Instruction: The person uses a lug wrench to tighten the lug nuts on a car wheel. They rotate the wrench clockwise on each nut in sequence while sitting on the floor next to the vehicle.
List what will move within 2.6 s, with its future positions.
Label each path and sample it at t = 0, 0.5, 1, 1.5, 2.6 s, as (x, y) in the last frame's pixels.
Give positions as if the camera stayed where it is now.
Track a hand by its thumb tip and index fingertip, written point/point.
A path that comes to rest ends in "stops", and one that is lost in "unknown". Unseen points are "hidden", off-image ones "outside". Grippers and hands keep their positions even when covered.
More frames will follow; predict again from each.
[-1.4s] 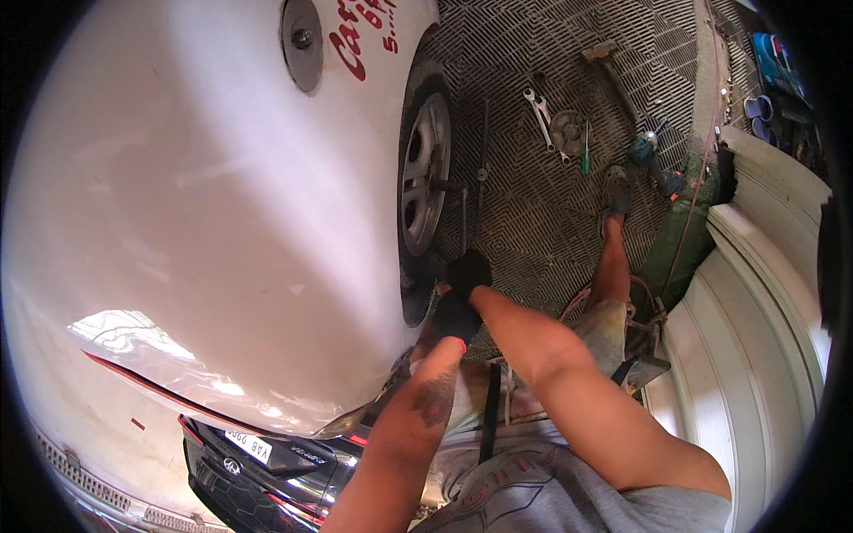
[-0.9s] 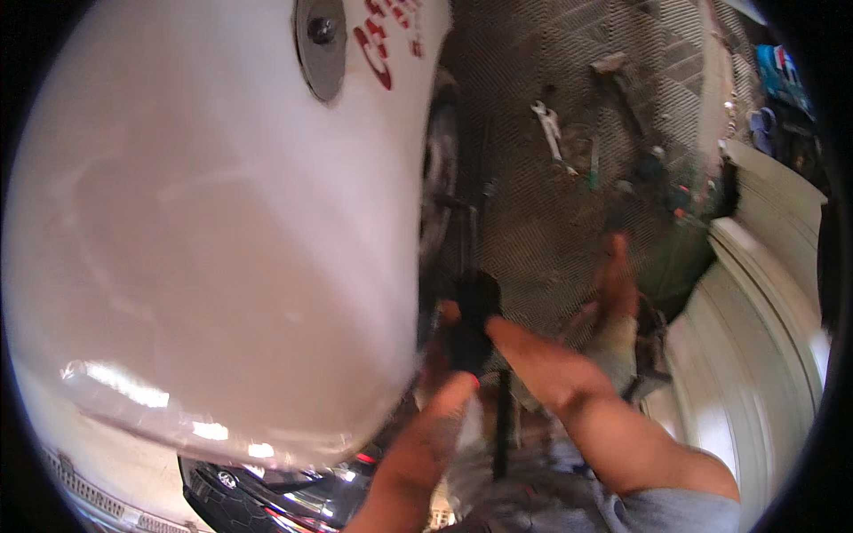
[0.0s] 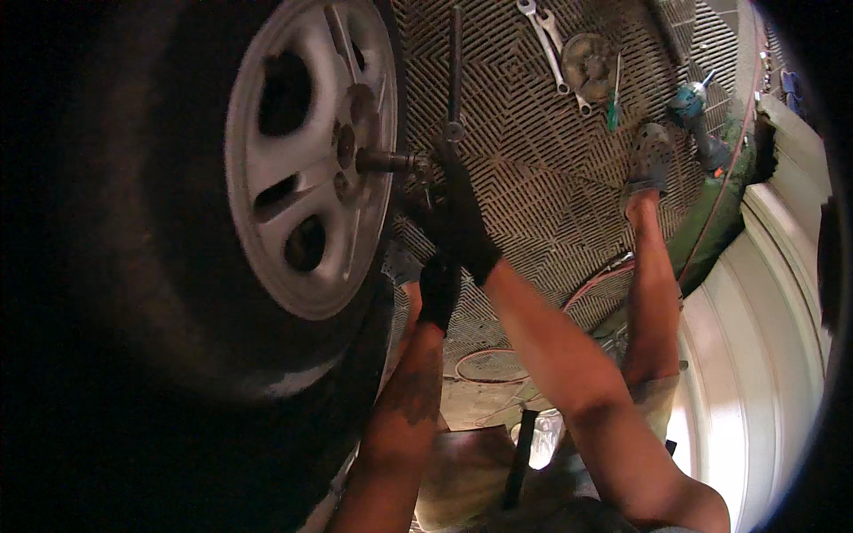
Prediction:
L-shaped metal lug wrench with socket: (431, 213) (456, 238) (448, 236) (434, 246) (453, 186)
left hand: (452, 264)/(451, 248) (481, 331)/(473, 314) (467, 377)/(455, 348) (439, 392)/(425, 363) (457, 259)/(448, 249)
right hand: (401, 199)/(420, 158) (410, 114)/(403, 119) (390, 109)/(408, 127) (397, 107)/(395, 118) (439, 221)/(448, 211)

